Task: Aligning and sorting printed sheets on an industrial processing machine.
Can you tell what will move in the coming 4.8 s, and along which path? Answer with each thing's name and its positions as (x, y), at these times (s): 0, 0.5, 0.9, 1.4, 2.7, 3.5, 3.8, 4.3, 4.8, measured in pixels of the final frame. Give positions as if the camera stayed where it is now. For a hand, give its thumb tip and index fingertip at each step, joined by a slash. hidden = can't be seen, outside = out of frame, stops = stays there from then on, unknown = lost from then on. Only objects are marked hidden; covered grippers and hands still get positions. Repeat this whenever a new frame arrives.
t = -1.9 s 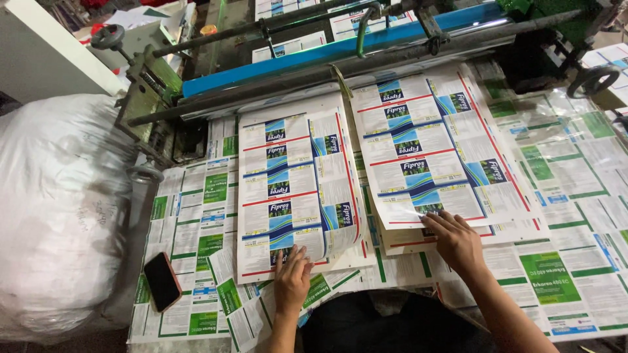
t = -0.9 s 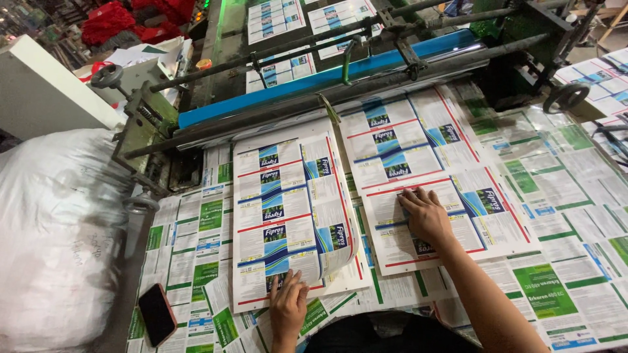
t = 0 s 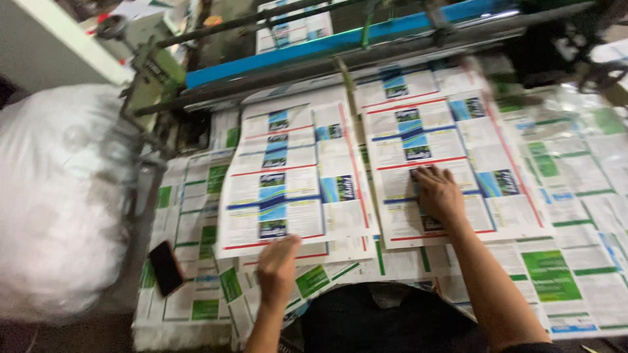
printed Fipros label sheet: (292, 176) (292, 165) (299, 151) (311, 22) stops
printed Fipros label sheet: (446, 167) (446, 167) (446, 167) (446, 167) (484, 143) (456, 141) (460, 130) (462, 115) (469, 67)
printed Fipros label sheet: (314, 255) (314, 255) (314, 255) (314, 255) (304, 190) (307, 184) (310, 186) (305, 188) (310, 183)
left hand: (287, 246)/(296, 238) (295, 236)/(304, 231) (292, 213)/(301, 206) (315, 223)/(313, 213) (312, 256)/(307, 255) (312, 258)/(311, 255) (315, 260)/(313, 256) (313, 260)/(312, 255) (294, 248)/(298, 243)
right hand: (422, 187)/(413, 171) (423, 182)/(415, 171) (421, 182)/(416, 169) (421, 187)/(417, 171) (469, 206)/(461, 198) (460, 225)/(440, 215) (455, 210)/(436, 199) (436, 189)/(420, 170) (437, 184)/(433, 167)

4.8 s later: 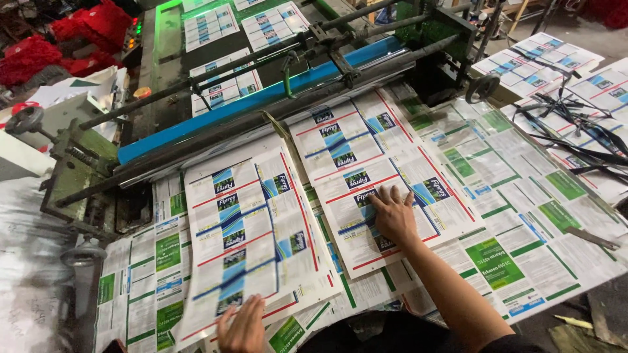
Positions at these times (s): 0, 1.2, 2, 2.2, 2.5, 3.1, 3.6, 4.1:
printed Fipros label sheet: (250, 240) (251, 213) (227, 181) (227, 181) (227, 181) (227, 181) hidden hidden
printed Fipros label sheet: (397, 208) (397, 208) (397, 208) (397, 208) (397, 208) (307, 187) (331, 174) (365, 157)
left hand: (256, 308)/(259, 301) (258, 272)/(260, 265) (286, 283)/(279, 270) (290, 303)/(278, 284) (289, 306)/(275, 286) (286, 303)/(277, 287) (289, 302)/(277, 282) (298, 312)/(285, 291)
right hand: (377, 207)/(370, 193) (379, 208)/(372, 192) (376, 207)/(376, 199) (389, 244)/(382, 222) (394, 259)/(385, 231) (396, 220)/(392, 221) (391, 237)/(377, 232) (384, 216)/(370, 206)

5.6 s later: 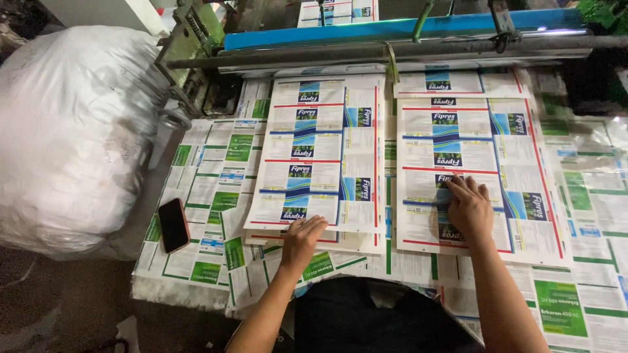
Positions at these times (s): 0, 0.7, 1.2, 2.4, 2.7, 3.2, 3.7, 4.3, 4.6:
printed Fipros label sheet: (319, 152) (320, 121) (328, 108) hidden hidden hidden hidden hidden hidden
printed Fipros label sheet: (476, 176) (476, 176) (476, 176) (509, 158) (489, 173) (479, 147) (487, 123) (483, 100) (483, 100)
printed Fipros label sheet: (334, 240) (334, 240) (334, 240) (334, 240) (334, 240) (334, 240) (334, 240) (403, 175) (474, 168)
left hand: (316, 227)/(326, 221) (315, 178)/(327, 173) (334, 208)/(332, 196) (323, 244)/(323, 231) (323, 241)/(323, 231) (323, 242)/(323, 231) (322, 243)/(322, 232) (316, 228)/(312, 227) (321, 217)/(318, 214)
right hand: (456, 192)/(447, 181) (457, 192)/(450, 182) (455, 191)/(449, 178) (502, 242)/(488, 229) (474, 269)/(456, 247) (456, 225)/(447, 206) (447, 197)/(445, 171) (449, 186)/(447, 172) (449, 189)/(446, 176)

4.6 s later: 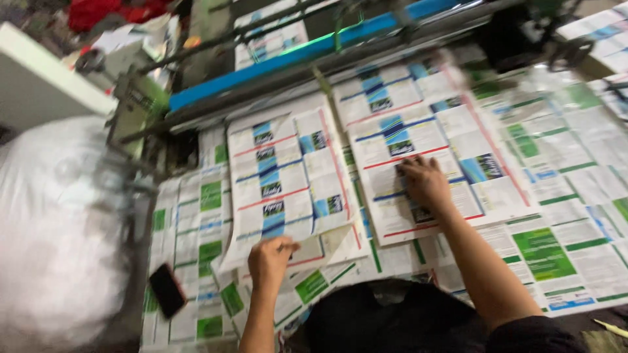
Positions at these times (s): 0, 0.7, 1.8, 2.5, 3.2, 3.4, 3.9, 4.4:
printed Fipros label sheet: (289, 184) (276, 178) (267, 134) (267, 134) hidden hidden hidden hidden
printed Fipros label sheet: (437, 172) (437, 172) (437, 172) (437, 172) (420, 150) (416, 146) (415, 128) (411, 121)
left hand: (292, 243)/(289, 241) (283, 246)/(292, 241) (295, 233)/(296, 229) (314, 270)/(299, 247) (311, 267)/(301, 251) stops
right hand: (403, 178)/(397, 168) (403, 174)/(397, 167) (402, 177)/(397, 166) (428, 241)/(424, 208) (448, 224)/(427, 217) (438, 227)/(423, 221) (427, 207)/(413, 197) (422, 192)/(408, 183)

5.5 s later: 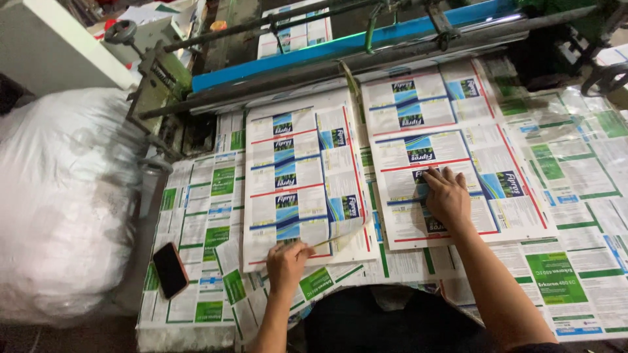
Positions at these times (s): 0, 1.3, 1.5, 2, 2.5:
printed Fipros label sheet: (304, 181) (297, 154) (296, 146) (290, 121) (290, 121)
printed Fipros label sheet: (459, 184) (459, 184) (459, 184) (459, 184) (424, 157)
left hand: (308, 248)/(309, 248) (295, 212)/(303, 210) (297, 197)/(305, 194) (321, 249)/(313, 230) (317, 261)/(311, 245)
right hand: (432, 187)/(424, 172) (430, 181)/(424, 173) (432, 183)/(424, 171) (434, 235)/(435, 207) (446, 236)/(440, 224)

